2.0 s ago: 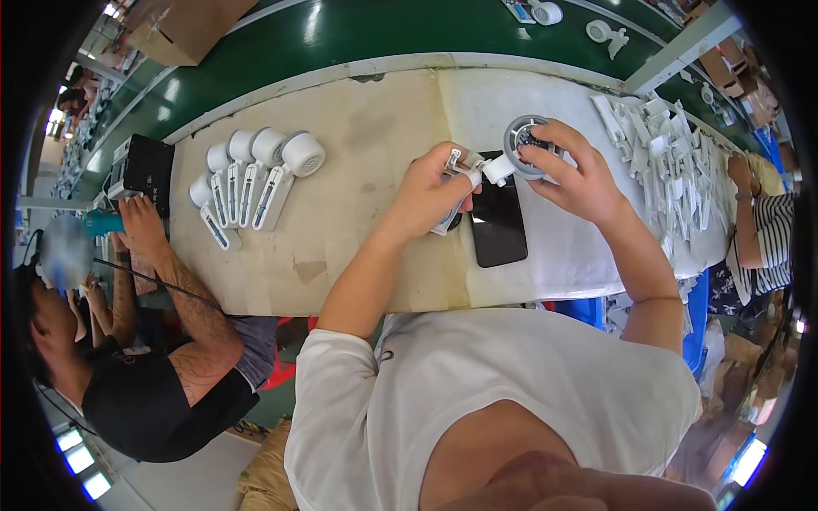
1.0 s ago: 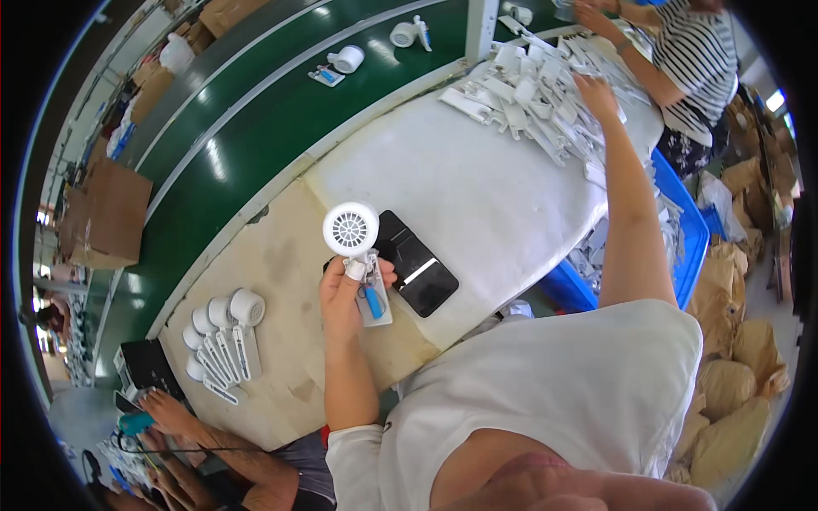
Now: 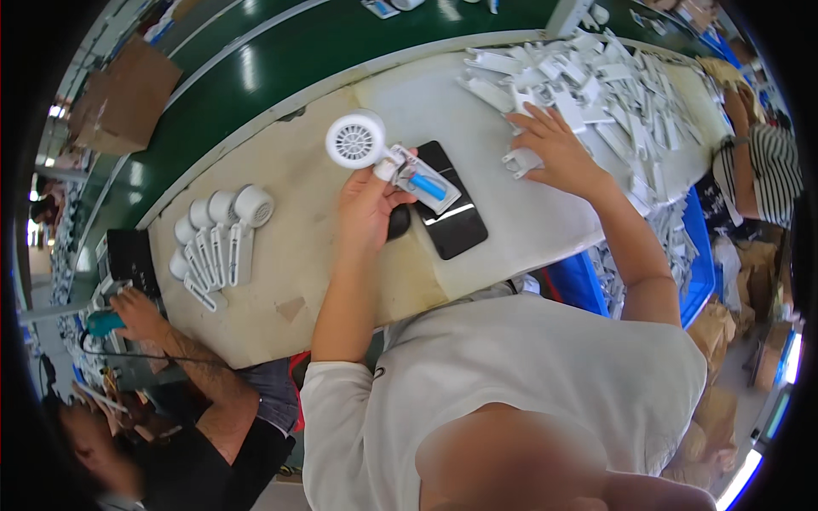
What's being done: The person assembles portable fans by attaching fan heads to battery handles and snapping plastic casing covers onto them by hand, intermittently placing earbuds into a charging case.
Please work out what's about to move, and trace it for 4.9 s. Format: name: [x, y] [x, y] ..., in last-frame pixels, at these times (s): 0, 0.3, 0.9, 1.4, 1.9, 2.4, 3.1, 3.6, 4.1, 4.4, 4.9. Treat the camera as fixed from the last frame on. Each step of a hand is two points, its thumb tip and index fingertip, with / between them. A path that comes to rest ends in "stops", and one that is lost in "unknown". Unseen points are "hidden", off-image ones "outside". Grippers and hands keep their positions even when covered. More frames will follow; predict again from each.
white portable fan: [387, 160] [361, 156] [342, 159] [294, 179] [287, 197] [281, 193] [261, 208] stops
white portable fan: [390, 4] [390, 4] [390, 4] [390, 4] [390, 4] [316, 21] [376, 169] [410, 159] [422, 184] [374, 164] [362, 159]
white plastic casing cover: [521, 161] [405, 166] [386, 161] [337, 178] hidden hidden [268, 231] stops
white plastic casing cover: hidden hidden hidden hidden hidden hidden [531, 167] [531, 167] [531, 167] [520, 161] [521, 199]
left hand: [382, 164]/[394, 149] [367, 163]/[370, 141] [341, 164]/[351, 141] [295, 185]/[303, 156] [284, 213]/[270, 198] [266, 193]/[259, 179] [378, 168]/[382, 156] [406, 188]/[398, 173] [413, 193]/[422, 185] [366, 168]/[384, 151] [359, 164]/[370, 144]
right hand: [531, 170]/[517, 142] [407, 184]/[398, 143] [388, 179]/[373, 134] [366, 187]/[369, 179] [350, 93]/[345, 80] [352, 34]/[340, 1] [438, 112]/[405, 105] [449, 161]/[408, 120] [477, 141]/[459, 124] [530, 179]/[512, 141] [532, 189]/[528, 161]

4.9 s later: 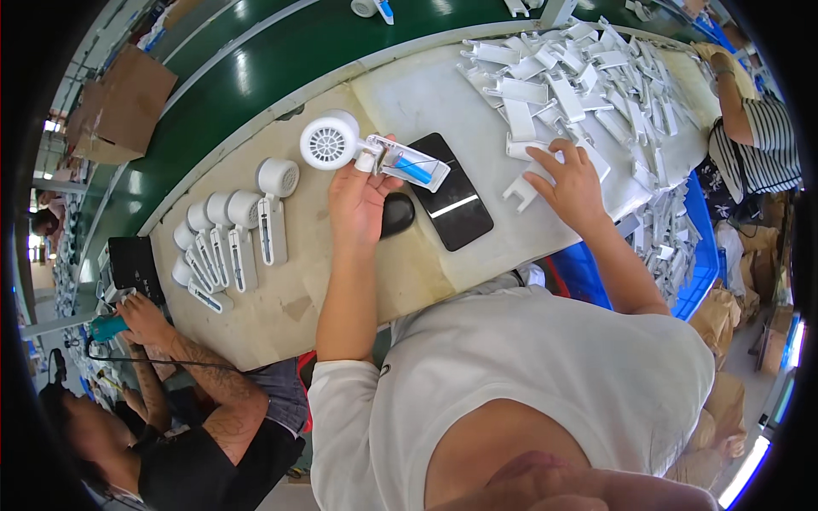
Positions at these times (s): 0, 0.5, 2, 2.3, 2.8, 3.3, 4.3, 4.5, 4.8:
white portable fan: [367, 152] [374, 150] [281, 201] [272, 218] stops
white portable fan: [372, 8] [372, 8] [347, 18] [334, 71] [358, 191] [414, 164] [450, 179] [410, 173] [395, 165]
white plastic casing cover: [525, 189] [461, 179] hidden [272, 241] stops
left hand: [363, 158]/[374, 138] [373, 158]/[382, 137] [285, 216]/[261, 206] [309, 165]/[294, 147] [319, 160]/[357, 153] [382, 166]/[392, 157] [444, 201]/[442, 190] [410, 177]/[425, 171] [388, 162]/[410, 157]
right hand: [536, 179]/[532, 152] [471, 195]/[458, 148] [341, 33]/[356, 21] [343, 92]/[342, 73] [420, 185]/[396, 111] [473, 141]/[442, 122] [465, 179]/[427, 146] [516, 144]/[515, 126] [532, 172]/[527, 134]

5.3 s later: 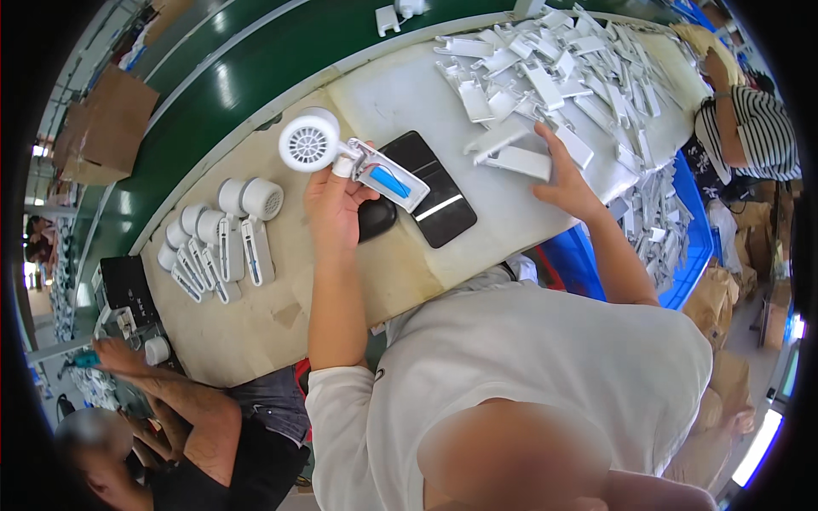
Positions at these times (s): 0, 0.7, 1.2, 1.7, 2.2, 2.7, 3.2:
white portable fan: [345, 157] [337, 152] [306, 170] [276, 178] [261, 218] [240, 237] [240, 237]
white portable fan: [400, 13] [400, 13] [400, 13] [400, 13] [400, 13] [318, 85] [369, 153]
white plastic casing cover: [521, 162] [464, 120] [357, 169] [346, 180] [289, 221] [251, 254] [251, 254]
left hand: [341, 160]/[352, 142] [342, 164]/[346, 143] [330, 165]/[323, 151] [292, 179]/[288, 155] [264, 241]/[246, 232] [291, 178]/[253, 152] [380, 171]/[351, 134]
right hand: [537, 183]/[539, 128] [477, 147]/[452, 102] [369, 181]/[352, 132] [359, 204]/[379, 186] [370, 27]/[339, 18] [350, 60]/[311, 56] [384, 111]/[343, 83]

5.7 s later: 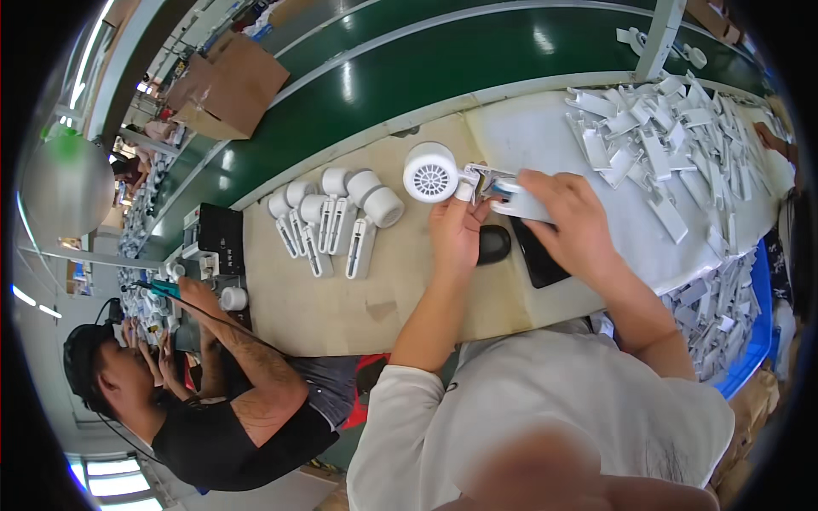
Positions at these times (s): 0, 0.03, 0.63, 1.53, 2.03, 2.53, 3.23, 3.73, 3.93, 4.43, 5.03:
white portable fan: [458, 179] [453, 180] [416, 201] [390, 222] stops
white portable fan: [631, 38] [631, 38] [631, 38] [631, 38] [571, 20] [413, 201] [477, 261] [489, 253] [512, 232] [519, 227] [502, 210]
white plastic casing cover: [521, 202] [508, 198] [459, 205] hidden hidden [373, 253] stops
left hand: [463, 188]/[468, 171] [461, 189]/[465, 170] [429, 201]/[426, 182] [383, 244]/[369, 229] [409, 221]/[402, 208] [417, 174]/[485, 164] [491, 208]/[506, 197] [479, 201]/[500, 192] [510, 216]/[520, 206] [522, 234]/[519, 217] [489, 212]/[506, 203]
right hand: [547, 222]/[538, 178] [529, 221]/[516, 179] [484, 227]/[483, 173] [574, 64]/[575, 46] [589, 50]/[583, 24] [553, 166]/[507, 168] [581, 168]/[560, 102] [546, 258]/[535, 197] [581, 200]/[563, 178] [576, 230]/[557, 172] [634, 186]/[639, 181]

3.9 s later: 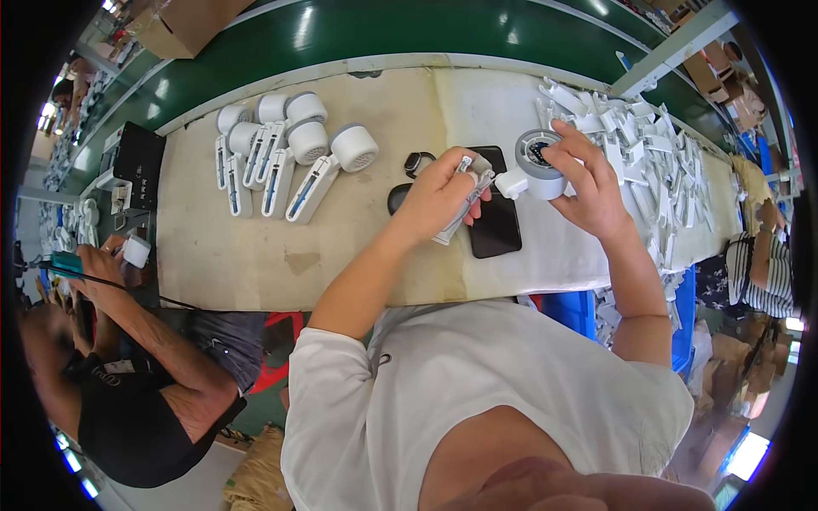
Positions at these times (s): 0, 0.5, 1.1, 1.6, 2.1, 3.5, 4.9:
white portable fan: [505, 183] [509, 181] [514, 157] [477, 139] [432, 134] [360, 133] [349, 174]
white portable fan: [633, 70] [633, 70] [633, 70] [633, 70] [633, 70] [596, 60] [509, 177]
white plastic casing cover: [615, 218] [615, 218] [615, 218] [570, 195] [461, 168] hidden [319, 192]
left hand: [473, 177]/[484, 170] [482, 198]/[481, 182] [458, 167]/[474, 162] [451, 147]/[461, 131] [442, 148]/[441, 133] [336, 162]/[327, 139] [480, 181]/[497, 161]
right hand: [549, 179]/[544, 152] [542, 206]/[541, 143] [598, 184]/[600, 181] [558, 210]/[574, 171] [461, 182]/[468, 127] [610, 72]/[611, 62] [562, 166]/[549, 142]

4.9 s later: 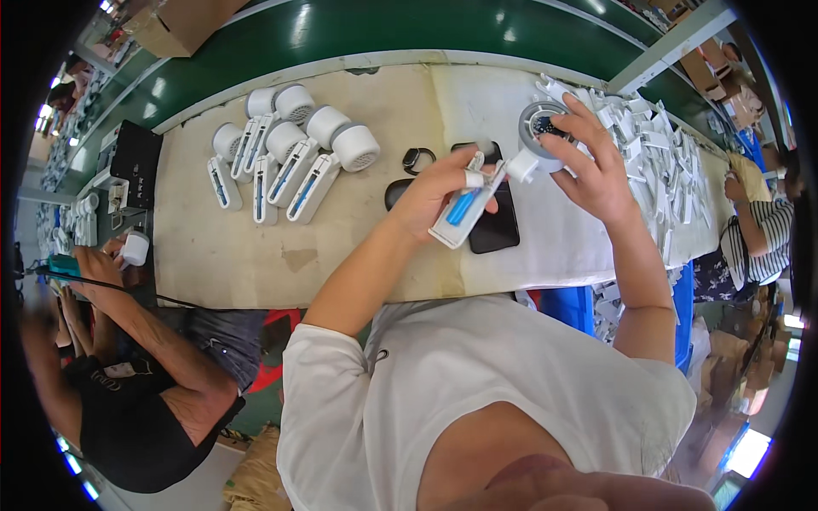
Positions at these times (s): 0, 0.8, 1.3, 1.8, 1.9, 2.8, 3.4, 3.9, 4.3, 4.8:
white portable fan: [505, 170] [510, 169] [536, 197] [478, 156] [465, 146] [430, 148] [379, 188] [330, 155] [323, 170] [323, 170]
white plastic casing cover: hidden hidden hidden hidden [616, 147] [456, 164] [386, 176] [339, 186] [308, 194] [308, 194]
black earbud charging case: [399, 194] [399, 194] [399, 194] [399, 194] [399, 194] [399, 194] [399, 194] [411, 199] [415, 220] [418, 218]
left hand: [475, 174]/[493, 154] [482, 192]/[480, 177] [498, 223]/[496, 216] [462, 157]/[475, 147] [453, 147]/[466, 137] [400, 154]/[413, 126] [374, 216]/[361, 192] [323, 176]/[312, 152] [416, 247]/[379, 188] [419, 243]/[385, 185]
right hand: [558, 158]/[545, 135] [545, 183]/[529, 139] [529, 212]/[505, 176] [603, 157]/[620, 139] [607, 156]/[622, 135] [467, 188]/[475, 176] [508, 194]/[511, 176] [430, 216]/[423, 175] [440, 248]/[428, 194] [449, 233]/[432, 197]

